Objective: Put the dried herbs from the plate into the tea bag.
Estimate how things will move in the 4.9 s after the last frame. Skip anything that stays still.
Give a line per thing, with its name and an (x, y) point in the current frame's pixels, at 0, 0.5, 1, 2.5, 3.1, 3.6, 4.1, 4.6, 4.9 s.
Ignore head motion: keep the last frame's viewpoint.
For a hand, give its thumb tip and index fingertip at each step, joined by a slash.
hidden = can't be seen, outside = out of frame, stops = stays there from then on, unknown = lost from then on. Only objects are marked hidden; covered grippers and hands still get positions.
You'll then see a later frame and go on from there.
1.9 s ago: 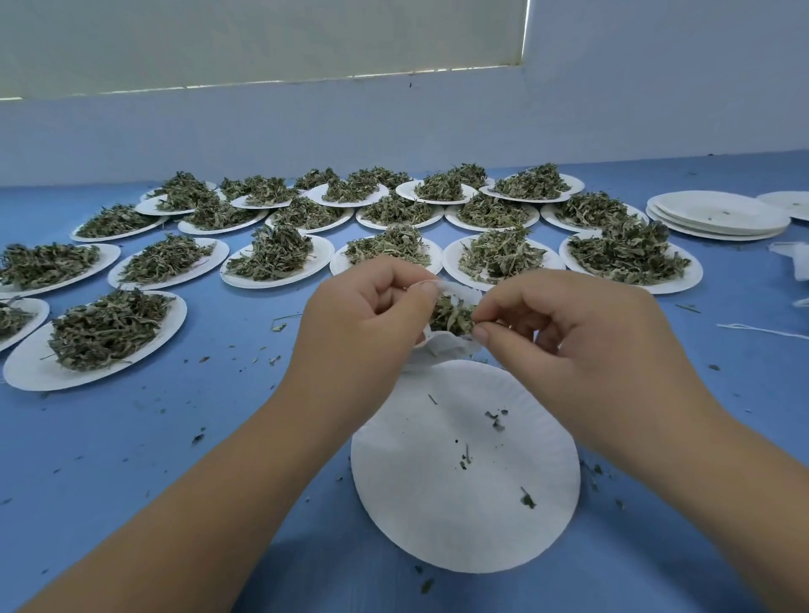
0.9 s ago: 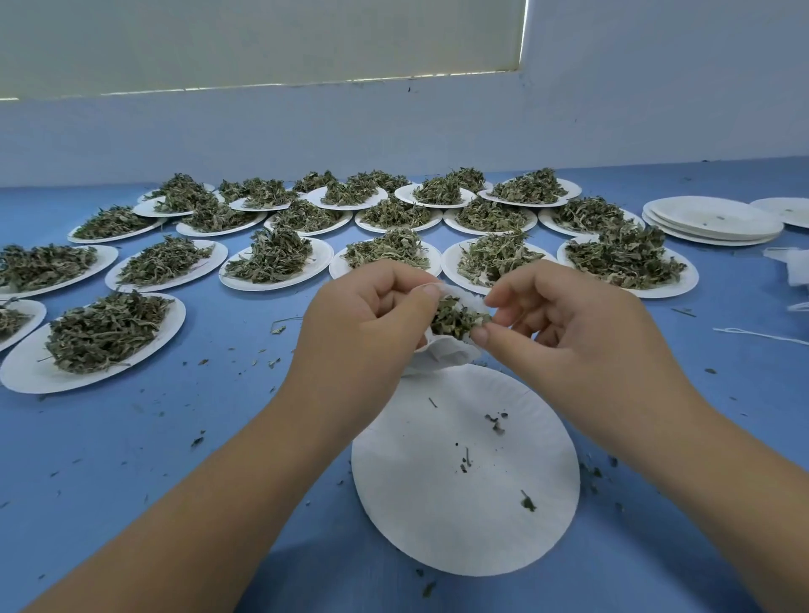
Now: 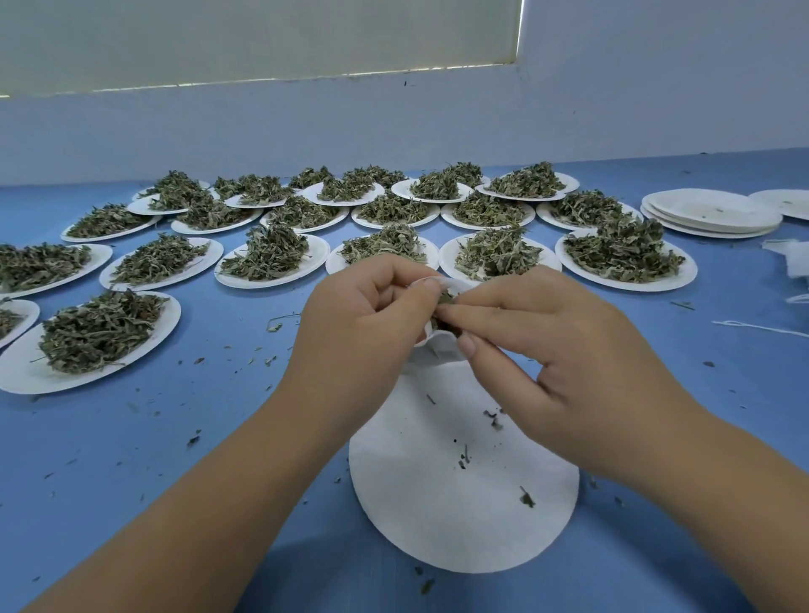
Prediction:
white drawstring tea bag: (440, 334) (418, 328) (431, 344) (413, 314) (414, 314) (412, 312) (413, 313) stops
left hand: (433, 281)/(452, 288) (415, 276)/(434, 281) (441, 295)/(456, 306) (396, 263)/(416, 271) (397, 264)/(419, 272) (393, 264)/(411, 270) (394, 263)/(410, 270) (399, 264)/(415, 270) (401, 267)/(418, 272)
right hand: (467, 333)/(436, 315) (448, 358)/(417, 322) (415, 382)/(446, 396) (522, 520)/(473, 461) (512, 458)/(495, 445) (515, 417)/(498, 425) (494, 446)/(494, 450) (492, 452)/(485, 469) (492, 452)/(489, 466)

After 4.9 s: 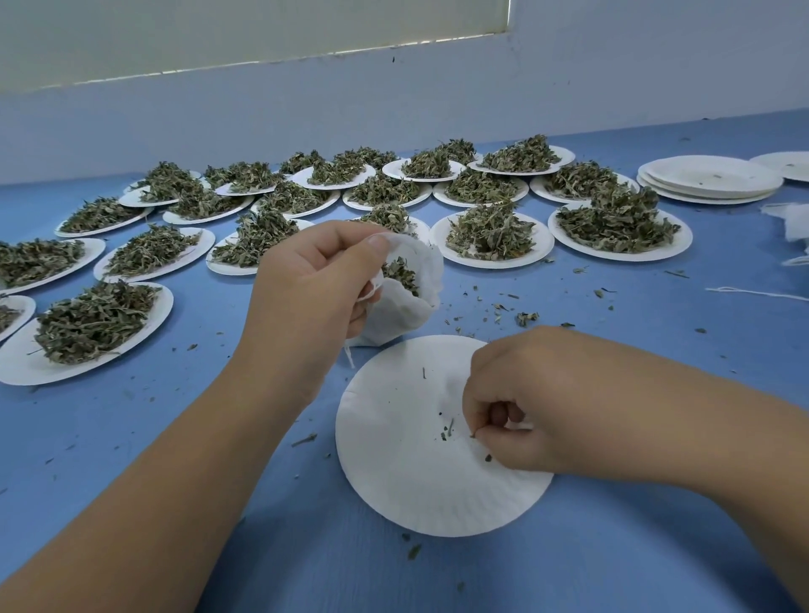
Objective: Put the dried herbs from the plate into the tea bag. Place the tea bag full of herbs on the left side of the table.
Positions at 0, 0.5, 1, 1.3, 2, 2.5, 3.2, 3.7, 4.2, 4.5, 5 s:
white drawstring tea bag: (401, 291) (380, 287) (367, 283) (378, 308) (378, 267) (394, 240) (198, 225) outside outside outside outside
left hand: (381, 243)/(398, 247) (393, 245)/(405, 251) (401, 253)/(415, 262) (410, 264)/(421, 277) (406, 253)/(428, 262) (399, 240)/(387, 201) (311, 297)/(301, 260) outside outside outside outside
right hand: (477, 423)/(475, 437) (412, 254)/(414, 265) (384, 278)/(376, 282) (407, 292)/(398, 296) (386, 294)/(371, 267) (408, 255)/(400, 281) (327, 239)/(290, 224) outside outside outside outside

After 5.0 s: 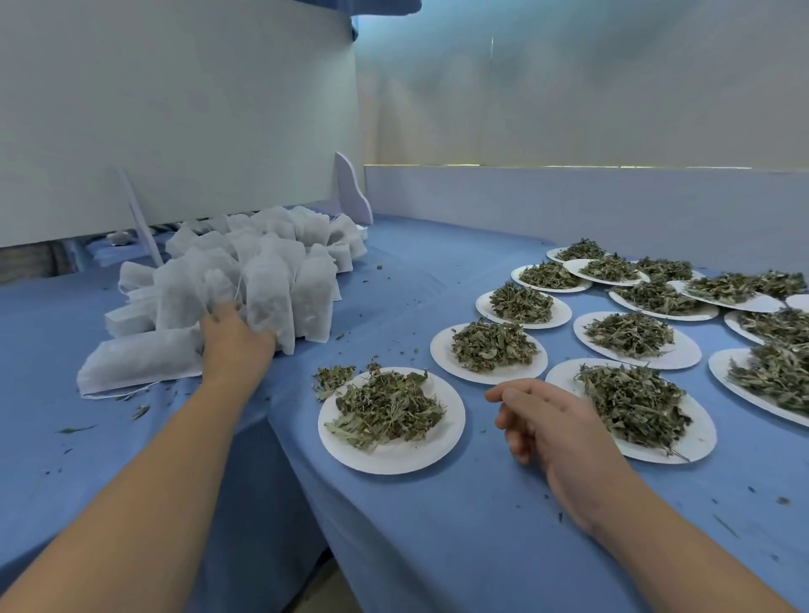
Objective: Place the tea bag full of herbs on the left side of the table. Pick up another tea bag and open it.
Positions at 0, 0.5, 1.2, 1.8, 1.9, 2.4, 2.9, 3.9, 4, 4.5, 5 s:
left hand: (265, 335)/(234, 310) (356, 312)/(369, 318) outside outside outside outside outside outside outside outside outside
right hand: (498, 393)/(484, 400) (509, 403)/(496, 411) outside unknown

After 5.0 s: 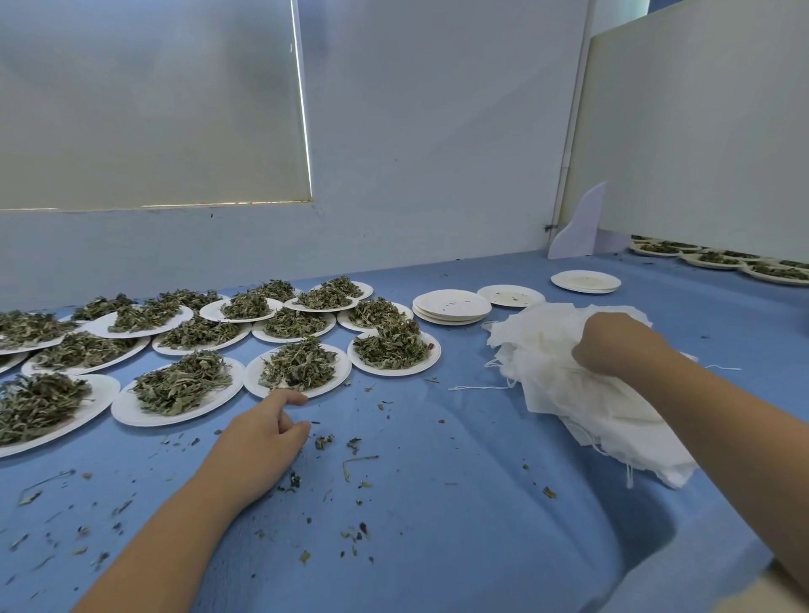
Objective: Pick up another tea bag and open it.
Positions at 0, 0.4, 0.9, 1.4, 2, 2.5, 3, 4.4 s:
white drawstring tea bag: (575, 354) (529, 350) (533, 332) (523, 378) (306, 374) (91, 496) (135, 494) (309, 299)
paper plate of dried herbs: outside outside outside outside outside outside outside (182, 548)
clump of dried herbs: outside outside outside outside outside outside outside (189, 535)
left hand: (306, 416)/(310, 399) (310, 418)/(313, 401) (314, 419)/(316, 405) (314, 423)/(322, 423) (199, 411)/(214, 409) outside outside (57, 606)/outside
right hand: (586, 348)/(594, 341) (513, 330)/(524, 322) (541, 298)/(554, 298) (489, 343)/(531, 366) (300, 329)/(284, 326) (102, 438)/(82, 431) (146, 454)/(129, 446) (324, 298)/(300, 265)

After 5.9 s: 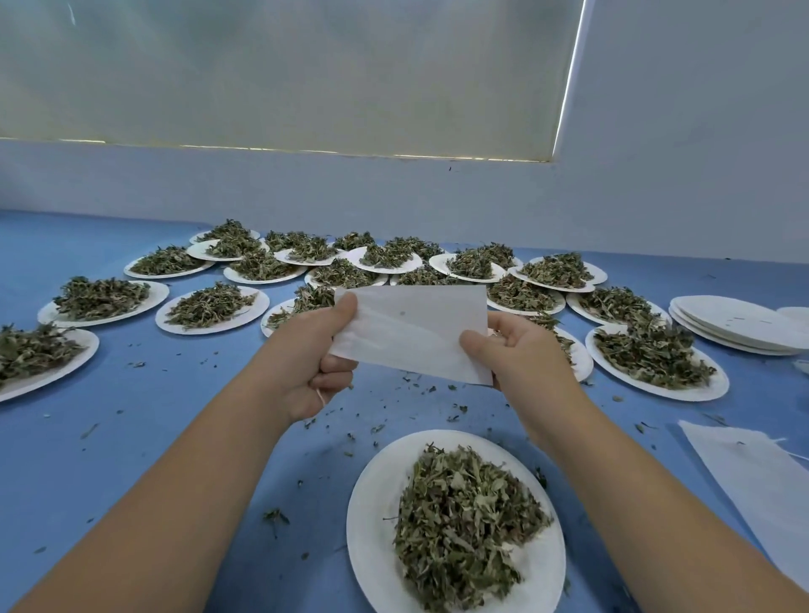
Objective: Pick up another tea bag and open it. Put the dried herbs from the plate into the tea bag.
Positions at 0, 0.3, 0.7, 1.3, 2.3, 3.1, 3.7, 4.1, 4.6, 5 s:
white drawstring tea bag: (412, 331) (415, 340) (395, 332) (418, 350) (417, 375) (409, 390) (419, 408) (420, 412) (424, 410) (428, 401)
clump of dried herbs: (465, 521) (465, 521) (465, 521) (465, 521) (465, 521) (465, 521) (447, 510) (448, 505) (464, 465) (472, 442)
left hand: (357, 300)/(363, 323) (363, 327)/(359, 335) (384, 323)/(359, 357) (425, 361)/(413, 381) (393, 356)/(411, 354) (386, 372)/(397, 379) (396, 388)/(408, 397) (398, 389)/(408, 397) (401, 389)/(411, 400) (409, 384)/(411, 400)
right hand: (461, 331)/(458, 315) (464, 334)/(469, 322) (408, 336)/(424, 338) (434, 368)/(425, 382) (434, 388)/(426, 368) (381, 502)/(407, 447) (411, 513)/(428, 476) (428, 483)/(429, 476) (445, 443)/(452, 454) (462, 413)/(474, 433)

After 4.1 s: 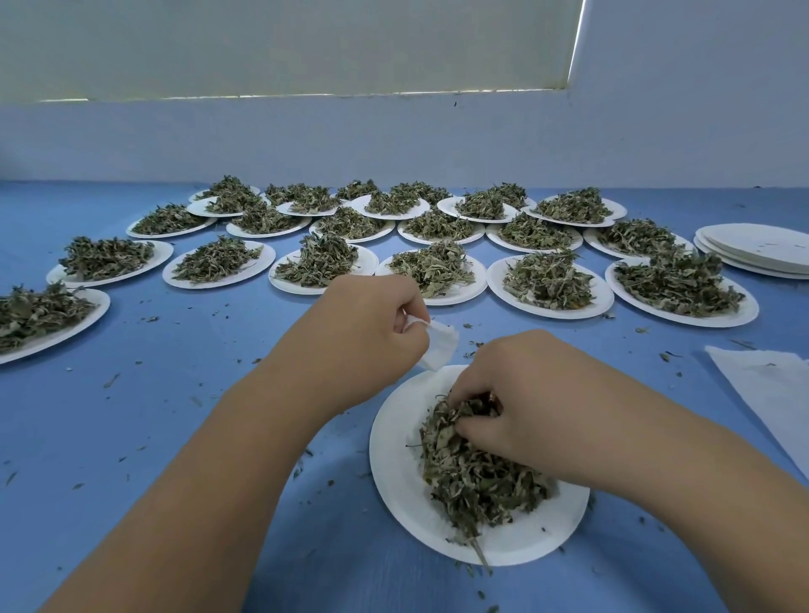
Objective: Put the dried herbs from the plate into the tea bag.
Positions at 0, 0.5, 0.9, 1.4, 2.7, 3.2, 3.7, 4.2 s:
white drawstring tea bag: (437, 344) (441, 342) (446, 332) (451, 341) (447, 344) (460, 350) (453, 340) (455, 352)
clump of dried herbs: (470, 430) (486, 389) (493, 368) (485, 376) (474, 395) (479, 386) (480, 366) (482, 357)
left hand: (413, 322)/(425, 329) (416, 322)/(427, 332) (425, 316)/(428, 331) (432, 327)/(438, 339) (444, 338)/(456, 352) (445, 340)/(451, 356) (447, 329)/(457, 348) (459, 314)/(464, 330)
right hand: (449, 411)/(450, 406) (465, 370)/(472, 381) (481, 341)/(494, 361) (479, 345)/(492, 351) (456, 355)/(461, 373) (444, 425)/(483, 359) (461, 357)/(476, 348) (459, 340)/(476, 329)

